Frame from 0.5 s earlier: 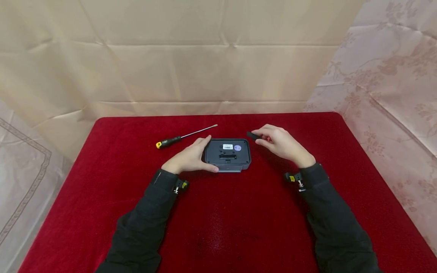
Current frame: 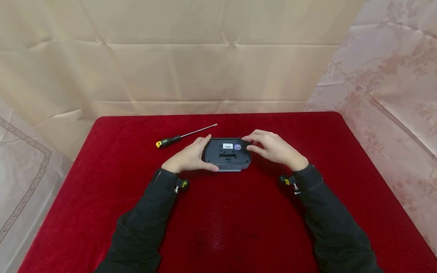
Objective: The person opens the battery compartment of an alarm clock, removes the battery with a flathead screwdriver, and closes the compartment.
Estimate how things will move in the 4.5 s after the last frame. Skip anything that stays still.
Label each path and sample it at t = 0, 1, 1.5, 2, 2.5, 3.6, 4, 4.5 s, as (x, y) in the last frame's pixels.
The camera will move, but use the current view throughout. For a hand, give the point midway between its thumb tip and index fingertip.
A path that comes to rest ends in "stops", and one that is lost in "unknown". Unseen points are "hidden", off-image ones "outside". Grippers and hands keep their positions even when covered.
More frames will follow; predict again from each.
black battery compartment cover: (247, 143) (231, 152) (228, 153) (227, 154) (228, 154) (227, 155) (228, 155) hidden
left hand: (216, 151) (218, 151) (220, 150) (224, 155) (224, 156) (221, 158) (221, 158) unknown
right hand: (246, 146) (237, 155) (234, 156) stops

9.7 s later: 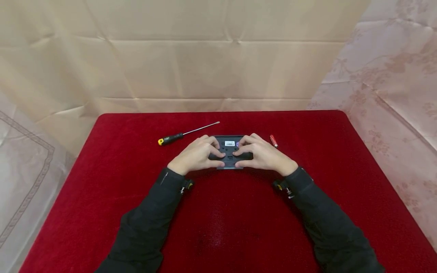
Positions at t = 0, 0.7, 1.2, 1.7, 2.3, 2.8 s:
left hand: (224, 162) (223, 156) (222, 151) stops
right hand: (236, 162) (236, 152) (242, 149) (244, 149) (245, 149) unknown

